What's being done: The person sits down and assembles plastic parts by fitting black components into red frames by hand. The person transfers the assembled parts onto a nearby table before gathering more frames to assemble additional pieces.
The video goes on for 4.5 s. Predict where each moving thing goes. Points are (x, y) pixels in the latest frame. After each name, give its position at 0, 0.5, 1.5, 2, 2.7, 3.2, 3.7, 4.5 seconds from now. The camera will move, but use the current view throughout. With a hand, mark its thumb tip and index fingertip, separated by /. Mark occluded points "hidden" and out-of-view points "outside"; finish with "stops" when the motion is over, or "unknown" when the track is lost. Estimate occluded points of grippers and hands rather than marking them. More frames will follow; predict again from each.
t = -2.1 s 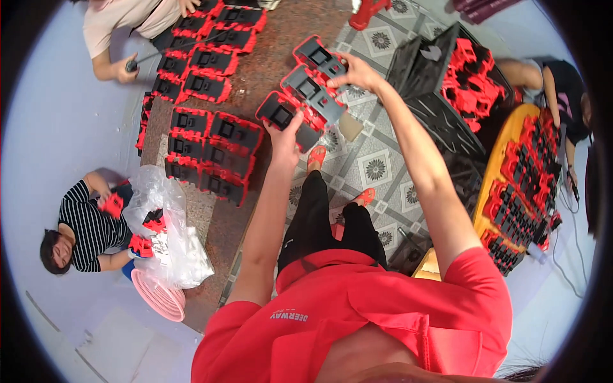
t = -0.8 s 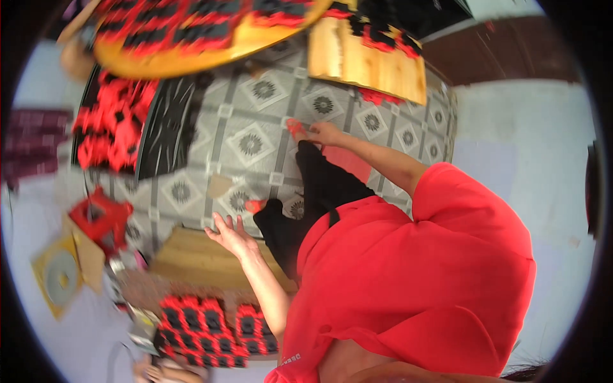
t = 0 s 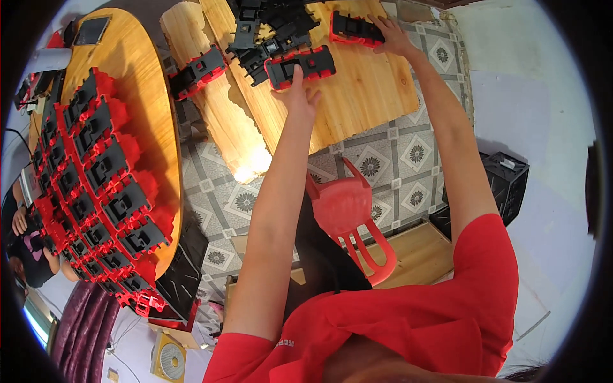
red-and-black plastic assembly: (357, 30) (353, 73) (233, 354) (236, 356) stops
red-and-black plastic assembly: (300, 68) (288, 153) (271, 353) (316, 379) hidden hidden hidden hidden
red-and-black plastic assembly: (198, 73) (198, 73) (198, 73) (198, 73) (198, 73) (198, 73) (205, 65) (285, 375)
left hand: (300, 68)/(278, 85) (289, 150)/(272, 141) (276, 347)/(275, 343) (324, 376)/(326, 373) (333, 370)/(345, 374) (236, 318)/(227, 316) (271, 262)/(254, 253) (282, 371)/(290, 367)
right hand: (376, 47)/(371, 10) (375, 85)/(378, 53) (237, 338)/(218, 341) (233, 352)/(221, 354) (238, 275)/(238, 258) (285, 150)/(288, 116) (231, 71)/(198, 49) (291, 356)/(268, 365)

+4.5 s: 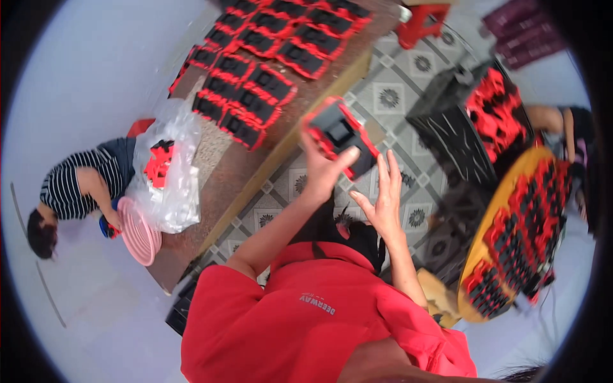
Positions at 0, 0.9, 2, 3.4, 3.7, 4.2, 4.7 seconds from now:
red-and-black plastic assembly: (340, 137) (197, 87) hidden hidden hidden hidden hidden
black plastic component: (407, 179) (407, 179) (393, 196) (407, 328) stops
left hand: (355, 153)/(312, 120) (193, 87)/(198, 90) (316, 206)/(321, 187) (398, 187)/(397, 175) (413, 243)/(417, 233) (390, 300)/(397, 291) (346, 360)/(351, 354)
right hand: (355, 194)/(384, 157) (383, 206)/(392, 198) (392, 192)/(398, 193) (308, 271)/(307, 274) (305, 295)/(303, 296) (304, 322)/(303, 321) (333, 344)/(334, 343)

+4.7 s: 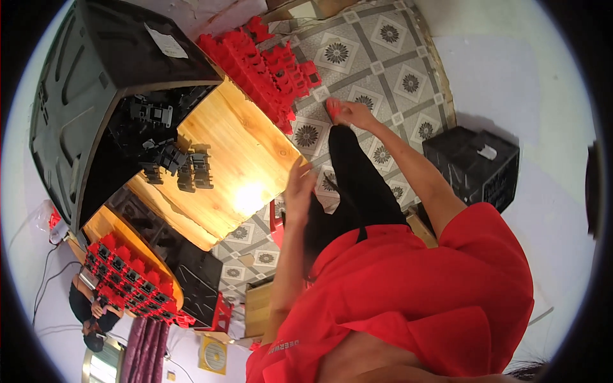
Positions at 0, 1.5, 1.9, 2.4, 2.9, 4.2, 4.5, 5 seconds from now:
long stack of red plastic frames: (249, 81) (312, 52) (293, 142) (199, 197) (199, 196) (201, 203) (189, 188) (191, 214)
red plastic frame: hidden hidden hidden hidden hidden hidden (241, 148) (213, 224)
left hand: (313, 174)/(301, 157) (331, 107)/(311, 127) (294, 202)/(261, 226) (179, 227)/(161, 229) (252, 244)/(246, 248) (223, 244)/(217, 239) (237, 185)/(229, 181) (226, 226)/(187, 223)
right hand: (339, 113)/(339, 104) (336, 11)/(324, 2) (349, 84)/(343, 69) (242, 179)/(249, 166) (271, 151)/(272, 144) (279, 148)/(278, 141) (250, 154)/(246, 146) (240, 228)/(238, 225)

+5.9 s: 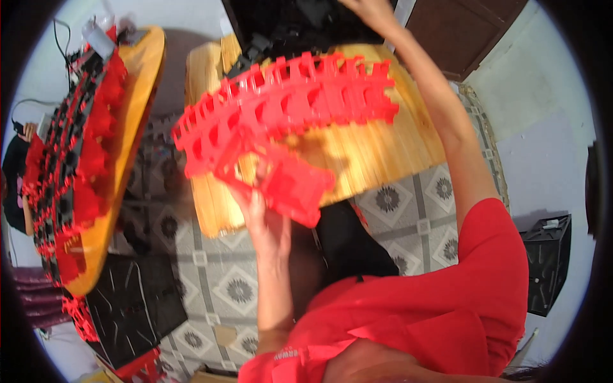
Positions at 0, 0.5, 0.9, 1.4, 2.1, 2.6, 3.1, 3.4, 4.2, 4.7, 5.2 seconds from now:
long stack of red plastic frames: (283, 101) (283, 101) (283, 101) (283, 101) (292, 124) (308, 115) (345, 113) (303, 115) stops
red plastic frame: (276, 177) (275, 183) (280, 199) (259, 209) (172, 191) (196, 90) (209, 87) stops
black plastic component: hidden (291, 177) (281, 189) (259, 212) (159, 192) (186, 83) (201, 76) stops
red plastic frame: hidden hidden hidden hidden hidden hidden hidden (415, 100) (272, 175) (285, 210) (320, 212)
black plastic component: hidden hidden hidden hidden hidden hidden hidden hidden (300, 48) (439, 132) (420, 143)
left hand: (257, 190)/(230, 168) (276, 191)/(234, 174) (278, 202)/(234, 174) (259, 205)/(231, 191) (150, 192)/(157, 179) (174, 84)/(179, 81) (348, 96)/(337, 63) (396, 122)/(400, 87) (261, 200)/(243, 168) (265, 235)/(263, 198) (296, 230)/(296, 198)
right hand: (344, 1)/outside (312, 185)/(331, 176) (302, 195)/(321, 186) (290, 206)/(282, 177) (265, 175)/(231, 180) (281, 171)/(247, 167) (442, 90)/(448, 86) (427, 109)/(421, 110) (292, 45)/(305, 26) (436, 148)/(444, 129) (426, 131)/(420, 119)

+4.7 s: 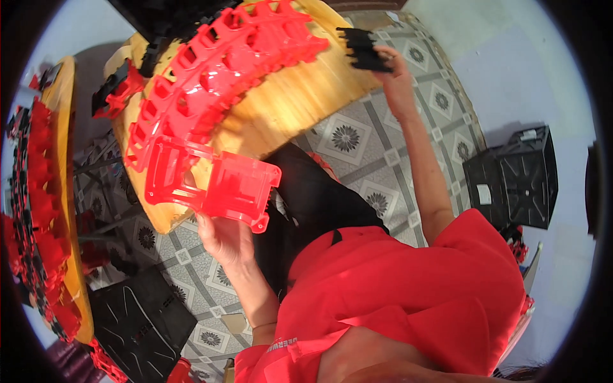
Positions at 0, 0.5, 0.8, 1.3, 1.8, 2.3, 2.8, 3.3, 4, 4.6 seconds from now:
long stack of red plastic frames: (216, 72) (216, 72) (216, 72) (216, 72) (216, 72) (216, 72) (236, 78) (242, 80) (222, 105) (217, 101)
red plastic frame: (213, 182) (245, 171) (250, 156) (240, 173) (227, 177) (210, 222) (115, 173) (130, 111) (124, 112) (124, 112)
black plastic component: (366, 50) (344, 68) (329, 89) (241, 149) (231, 160) (206, 219) (111, 166) (119, 104) (112, 109) (112, 109)
red plastic frame: hidden hidden hidden hidden hidden hidden hidden hidden (357, 34) (192, 125)
black plastic component: hidden hidden hidden hidden hidden hidden hidden hidden (243, 23) (224, 38)
left hand: (197, 216)/(193, 178) (227, 199)/(223, 166) (241, 179)/(216, 155) (247, 179)/(216, 155) (244, 182)/(202, 162) (197, 230)/(185, 210) (104, 170)/(110, 153) (104, 114)/(113, 114) (313, 76)/(306, 43) (175, 160)/(182, 116)
right hand: (370, 69)/(373, 47) (354, 54)/(343, 44) (352, 95)/(348, 82) (270, 172)/(280, 153) (261, 190)/(258, 165) (225, 205)/(198, 171) (233, 143)/(198, 128) (267, 91)/(257, 55) (375, 50)/(369, 53) (217, 28)/(226, 18)

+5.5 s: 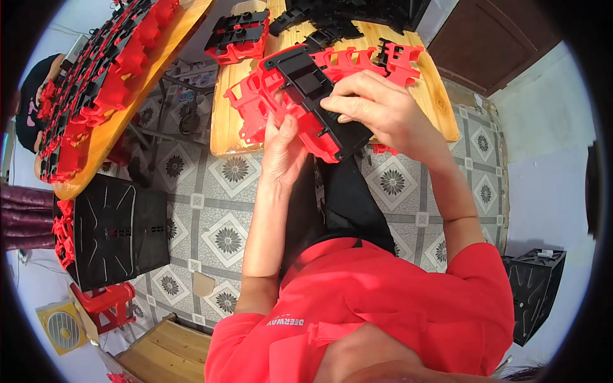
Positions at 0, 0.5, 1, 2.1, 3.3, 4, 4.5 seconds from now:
long stack of red plastic frames: (326, 77) (326, 77) (326, 77) (327, 96) (339, 87) stops
red plastic frame: (302, 115) (294, 108) (202, 151) (238, 69) stops
black plastic component: (318, 96) (296, 103) (203, 154) (236, 59) stops
red plastic frame: hidden hidden hidden (411, 80) (330, 104) (333, 109) (335, 117)
black plastic component: (383, 53) (383, 53) (383, 53) (383, 53) (434, 82) (420, 100) (367, 104)
left hand: (290, 115)/(285, 87) (286, 105)/(249, 88) (191, 153)/(186, 144) (401, 111)/(410, 82) (309, 103)/(320, 89) (317, 114)/(308, 91) (337, 122)/(298, 96)
right hand: (347, 118)/(332, 104) (324, 107)/(313, 70) (249, 150)/(237, 108) (416, 98)/(414, 93) (441, 88)/(440, 80) (436, 101)/(434, 90) (381, 137)/(399, 128)

